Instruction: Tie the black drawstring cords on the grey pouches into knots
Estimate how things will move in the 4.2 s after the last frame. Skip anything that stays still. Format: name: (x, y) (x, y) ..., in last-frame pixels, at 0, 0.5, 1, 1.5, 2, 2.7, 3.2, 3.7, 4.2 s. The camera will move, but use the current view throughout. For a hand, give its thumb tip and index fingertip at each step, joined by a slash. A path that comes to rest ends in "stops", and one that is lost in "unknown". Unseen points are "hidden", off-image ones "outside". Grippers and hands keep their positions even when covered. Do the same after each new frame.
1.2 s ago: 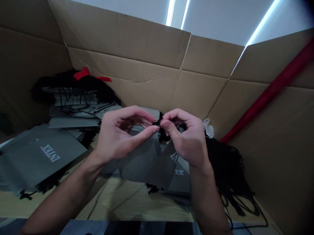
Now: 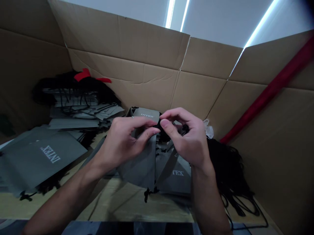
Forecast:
grey drawstring pouch: (139, 163) (140, 157) (147, 157) (152, 164) (173, 162) (151, 139) (149, 156) (147, 157) (142, 163)
grey drawstring pouch: (168, 166) (180, 161) (188, 174) hidden hidden (176, 166) (173, 166) stops
left hand: (158, 128)/(158, 128) (157, 123)/(151, 122) (144, 105)/(134, 105) (139, 100)/(134, 96) (123, 89)/(132, 97) (147, 125)/(150, 120) (152, 121)/(157, 125) (154, 133)/(149, 144) (154, 137)/(159, 133)
right hand: (161, 119)/(162, 121) (166, 119)/(167, 122) (169, 144)/(154, 131) (173, 142)/(160, 138) (210, 144)/(182, 132) (160, 123)/(168, 138) (147, 146)/(152, 145) (160, 135)/(156, 132) (164, 134)/(161, 134)

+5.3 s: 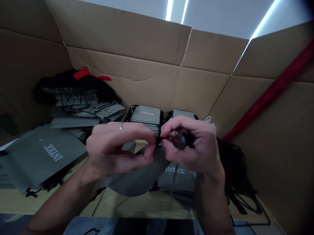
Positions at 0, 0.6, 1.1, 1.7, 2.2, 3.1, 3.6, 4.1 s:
grey drawstring pouch: (136, 178) (146, 162) (140, 175) (142, 168) (142, 168) (147, 162) (151, 159) (144, 181)
grey drawstring pouch: (174, 180) (169, 174) (172, 181) (180, 178) (177, 178) (174, 173) (172, 172) (174, 179)
left hand: (155, 143)/(154, 144) (154, 140)/(157, 141) (156, 143)/(151, 138) (160, 133)/(160, 126) (159, 135)/(162, 128) (153, 136)/(158, 133) (151, 142)/(156, 145) (150, 144)/(150, 142)
right hand: (164, 141)/(163, 140) (163, 138)/(161, 138) (160, 140)/(163, 138) (159, 132)/(163, 130) (162, 124)/(163, 128) (163, 135)/(161, 131) (163, 138)/(161, 137) (162, 143)/(161, 141)

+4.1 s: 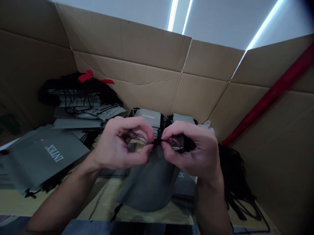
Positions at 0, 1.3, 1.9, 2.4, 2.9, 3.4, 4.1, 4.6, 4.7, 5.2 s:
grey drawstring pouch: (147, 181) (152, 174) (148, 175) (146, 178) (152, 174) (156, 170) (153, 175) (143, 172) (142, 175) (143, 174)
grey drawstring pouch: (176, 180) (188, 185) (186, 184) (191, 183) (189, 179) (185, 178) (190, 177) (180, 179) (183, 174) (188, 184)
left hand: (153, 146)/(153, 144) (162, 147)/(169, 151) (159, 146)/(160, 153) (158, 142)/(161, 143) (160, 140)/(166, 140) (164, 138)/(164, 134) (171, 137)/(161, 134) (163, 141)/(155, 126) (163, 142)/(153, 126) (163, 143)/(153, 127)
right hand: (164, 145)/(163, 143) (158, 156)/(156, 142) (157, 157)/(162, 149) (158, 152)/(165, 133) (166, 133)/(170, 134) (164, 132)/(165, 134) (168, 131)/(167, 127) (166, 127)/(168, 130) (165, 129)/(167, 127) (156, 149)/(159, 128)

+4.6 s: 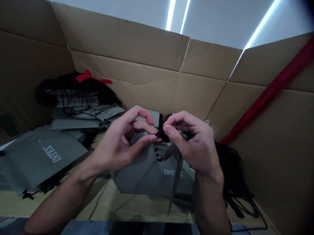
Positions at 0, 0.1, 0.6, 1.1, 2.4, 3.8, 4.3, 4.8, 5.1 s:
grey drawstring pouch: (140, 171) (140, 175) (141, 174) (142, 180) (154, 183) (153, 193) (169, 199) (165, 200) (161, 200)
grey drawstring pouch: (177, 178) (180, 173) (185, 182) (181, 175) (179, 173) (172, 178) (178, 171) (175, 172) (171, 170)
left hand: (160, 140)/(152, 125) (160, 141)/(151, 125) (160, 143)/(150, 126) (157, 142)/(157, 151) (160, 147)/(161, 136) (156, 143)/(153, 148) (160, 145)/(155, 132) (160, 144)/(157, 135) (163, 143)/(153, 134)
right hand: (163, 127)/(165, 129) (162, 129)/(165, 126) (153, 149)/(157, 128) (152, 149)/(159, 142) (155, 135)/(162, 135) (159, 132)/(160, 136) (159, 131)/(160, 133) stops

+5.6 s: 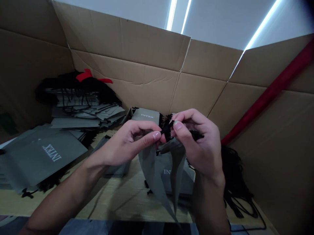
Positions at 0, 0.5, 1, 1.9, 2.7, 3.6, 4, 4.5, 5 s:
grey drawstring pouch: (155, 176) (131, 187) (119, 198) (118, 206) (159, 196) (152, 185) (147, 188) (136, 190) (151, 194)
grey drawstring pouch: (178, 171) (179, 179) (187, 188) (176, 192) (177, 173) (173, 177) (170, 175) (174, 180) (180, 174)
left hand: (168, 137)/(162, 147) (164, 144)/(155, 155) (167, 157)/(153, 169) (160, 160)/(142, 181) (161, 139)/(158, 133) (164, 140)/(157, 132) (164, 141)/(156, 133) (163, 137)/(160, 130) (162, 135)/(162, 137)
right hand: (172, 123)/(173, 126) (156, 149)/(160, 142) (159, 177)/(161, 155) (162, 171)/(168, 146) (161, 136)/(161, 136) (162, 129)/(166, 128) (155, 138)/(162, 129) (157, 137)/(166, 130) (164, 130)/(170, 120)

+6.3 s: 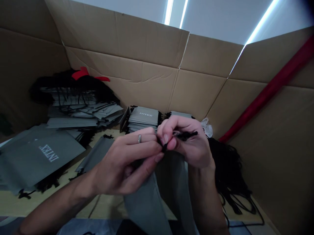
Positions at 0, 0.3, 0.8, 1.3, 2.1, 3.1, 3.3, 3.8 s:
grey drawstring pouch: (146, 202) (154, 181) (150, 175) (146, 167) (140, 192) (145, 201) (146, 201) (160, 189)
grey drawstring pouch: (179, 186) (182, 171) (178, 176) (173, 173) (176, 167) (176, 175) (175, 171) (175, 165)
left hand: (158, 154)/(153, 169) (157, 140)/(157, 150) (156, 136)/(159, 136) (158, 139)/(158, 145) (159, 135)/(153, 146) (162, 140)/(156, 157) (163, 143)/(158, 161) (160, 148)/(159, 161)
right hand: (161, 154)/(165, 143) (162, 139)/(167, 120) (159, 127)/(159, 129) (160, 126)/(162, 133) (156, 128)/(162, 133) (154, 145)/(156, 137) (156, 143)/(160, 139) (158, 143)/(161, 141)

